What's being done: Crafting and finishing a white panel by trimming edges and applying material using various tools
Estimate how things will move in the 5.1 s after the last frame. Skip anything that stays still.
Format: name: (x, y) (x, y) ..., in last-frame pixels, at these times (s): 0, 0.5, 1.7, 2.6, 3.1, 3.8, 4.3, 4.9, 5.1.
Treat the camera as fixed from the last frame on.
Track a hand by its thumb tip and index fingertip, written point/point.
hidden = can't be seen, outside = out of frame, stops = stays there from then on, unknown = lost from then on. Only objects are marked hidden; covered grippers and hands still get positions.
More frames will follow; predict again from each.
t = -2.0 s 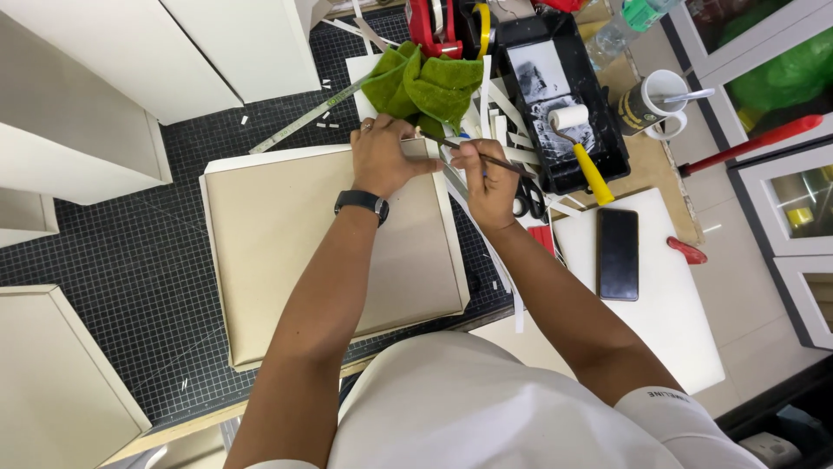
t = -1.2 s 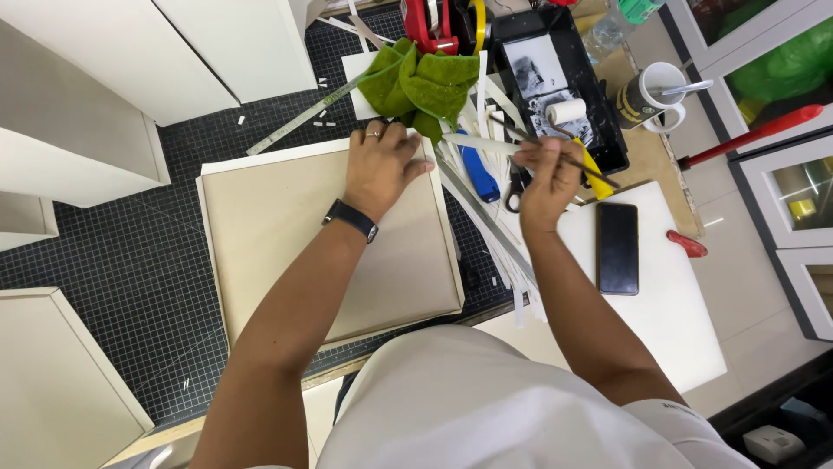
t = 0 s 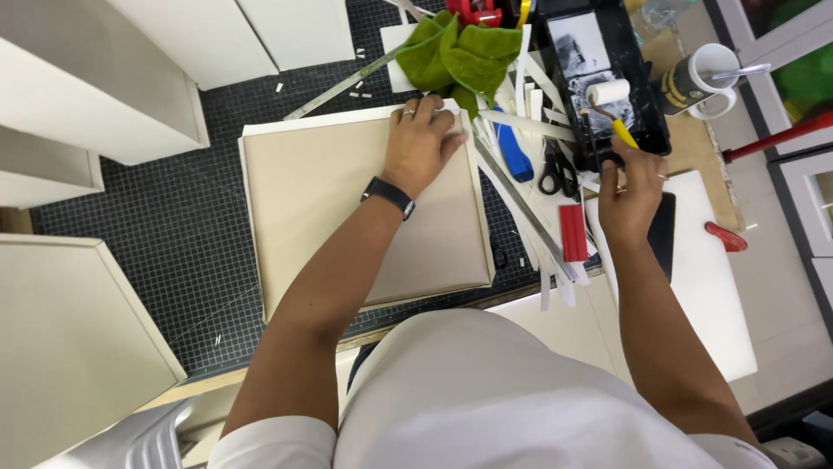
beige box panel with white edging: (368, 210) (368, 210) (368, 210) (351, 214) (385, 236) (408, 230) stops
thin brown paintbrush: (592, 146) (592, 146) (592, 146) (592, 146) (592, 146) (602, 137) (640, 121) (623, 42) (622, 34)
left hand: (463, 140)/(450, 124) (232, 251)/(180, 220) (330, 155)/(311, 100) (271, 173)/(229, 137) (407, 376)/(309, 325) (357, 297)/(342, 243) (300, 182)/(297, 157) (297, 172)/(291, 154) (297, 164)/(293, 157)
right hand: (610, 161)/(612, 142) (507, 153)/(525, 121) (474, 301)/(467, 305) (414, 257)/(430, 209) (405, 174)/(390, 139) (595, 129)/(623, 126) (661, 125)/(669, 120) (659, 16)/(659, 14) (644, 14)/(642, 18)

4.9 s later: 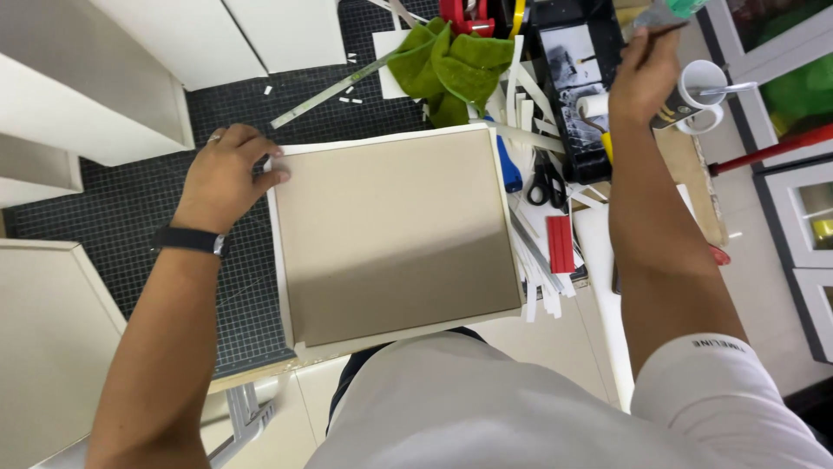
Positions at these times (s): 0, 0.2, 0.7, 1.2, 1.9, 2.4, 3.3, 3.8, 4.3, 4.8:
thin brown paintbrush: (612, 52) (611, 43) (622, 49) (621, 71) (296, 181) (289, 181) (397, 167) (585, 168) (581, 181) (593, 187)
left hand: (282, 175)/(276, 156) (283, 167)/(279, 159) (281, 163)/(273, 150) (281, 159)/(274, 146) (279, 177)/(270, 151) (279, 178)/(270, 154) (281, 176)/(272, 157) (280, 178)/(274, 163) (279, 180)/(276, 169) (280, 179)/(276, 174)
right hand: (647, 28)/(647, 26) (633, 25)/(630, 29) (629, 38)/(622, 56) (623, 60)/(623, 68) (296, 175)/(299, 176) (296, 170)/(299, 174) (420, 150)/(427, 153) (615, 155)/(608, 160) (584, 165)/(587, 155) (602, 173)/(599, 153)

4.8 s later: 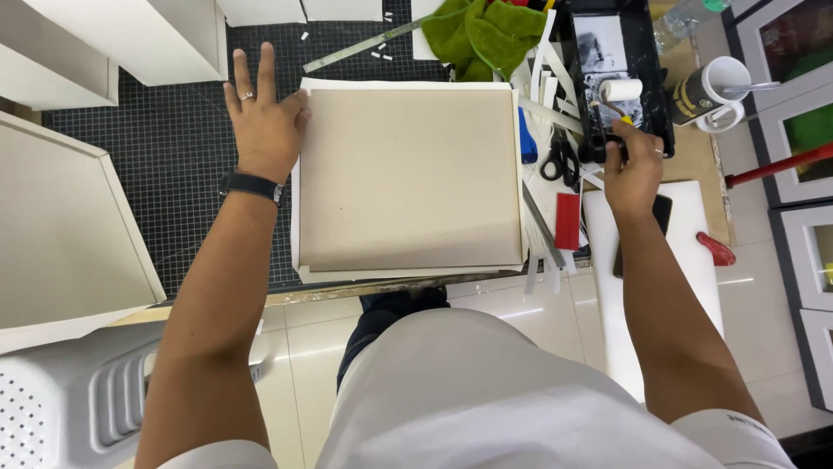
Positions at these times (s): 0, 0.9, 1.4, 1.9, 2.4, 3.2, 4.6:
beige box panel with white edging: (409, 180) (407, 179) (373, 185) (315, 153) (326, 145) (326, 166) (319, 190)
black scissors: hidden hidden hidden (463, 262) (461, 240) (453, 260) (574, 139)
left hand: (305, 110)/(302, 104) (353, 317)/(339, 317) (302, 252)/(293, 268) (251, 88)/(228, 91) (364, 98)/(332, 67) (336, 66)/(333, 13) (396, 76)/(417, 76)
right hand: (617, 143)/(617, 122) (409, 109)/(419, 80) (393, 134)/(404, 110) (384, 190)/(401, 140) (448, 259)/(452, 222) (487, 266)/(468, 250) (585, 166)/(586, 142)

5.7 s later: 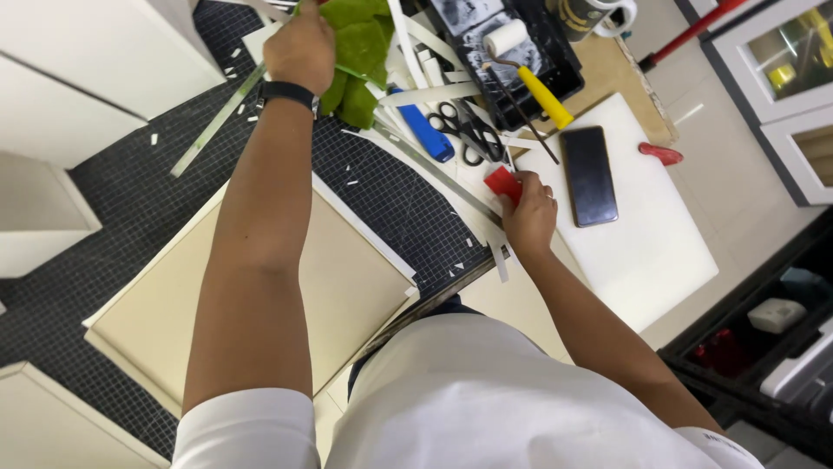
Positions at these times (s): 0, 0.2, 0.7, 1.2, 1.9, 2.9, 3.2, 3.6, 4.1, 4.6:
red plastic squeegee: (505, 185) (508, 182) (373, 253) (263, 190) (265, 175) (419, 293) (424, 293) (435, 280) (426, 283) (444, 231)
green cloth: (349, 50) (341, 58) (340, 74) stops
left hand: (319, 18)/(316, 23) (334, 29)/(300, 25) (281, 207)/(263, 194) (282, 209)/(264, 198) (274, 214)/(264, 206) (291, 209)/(270, 199) (292, 209)/(271, 198) (292, 208)/(269, 198) (329, 223)/(305, 205) (347, 234)/(304, 198)
right hand: (505, 198)/(519, 177) (517, 194)/(519, 170) (391, 249)/(380, 243) (300, 175)/(272, 172) (298, 166)/(277, 162) (439, 279)/(419, 278) (440, 284)/(423, 280) (445, 282)/(428, 277) (427, 280)/(413, 247) (446, 235)/(445, 203)

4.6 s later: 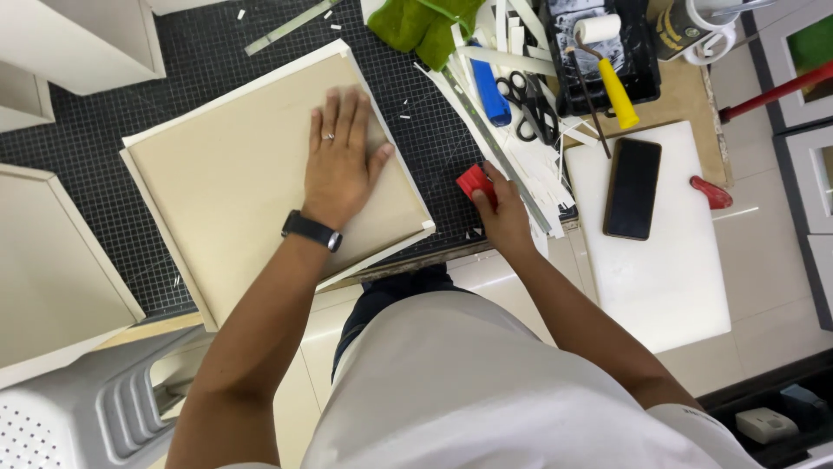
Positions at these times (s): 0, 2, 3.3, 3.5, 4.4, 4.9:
small paint roller with yellow handle: (608, 72) outside (634, 4) (568, 50) (424, 168) (395, 111)
left hand: (391, 146)/(364, 95) outside (334, 157)/(333, 143) (393, 154)/(396, 133) outside/(369, 29) outside/(364, 23)
right hand: (478, 190)/(487, 162) outside (635, 26)/(637, 13) (577, 88)/(586, 55) (445, 202)/(440, 169) (414, 142)/(410, 110)

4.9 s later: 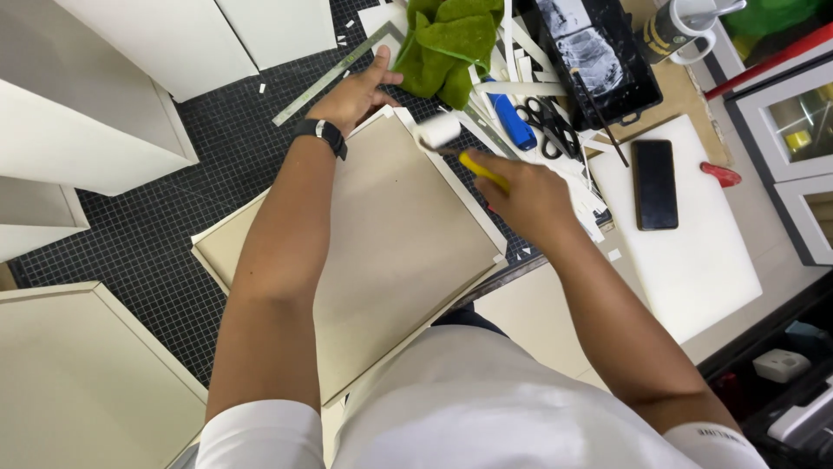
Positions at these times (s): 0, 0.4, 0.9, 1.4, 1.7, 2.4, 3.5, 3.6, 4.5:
small paint roller with yellow handle: (467, 159) (442, 132) (443, 132) (467, 171) (517, 228) (513, 225) (550, 271) (538, 258) (566, 284)
left hand: (384, 47)/(404, 78) (376, 49)/(393, 76) (366, 50)/(387, 77) (369, 54)/(397, 78) (367, 54)/(401, 78) (412, 56)/(426, 80) (428, 216)/(455, 177) (428, 215)/(452, 183) (426, 215)/(447, 184)
right hand: (481, 183)/(470, 153) (452, 155)/(443, 124) (452, 155)/(443, 123) (478, 195)/(468, 162) (536, 250)/(521, 223) (529, 250)/(517, 219) (569, 297)/(553, 265) (549, 282)/(539, 252) (580, 312)/(570, 281)

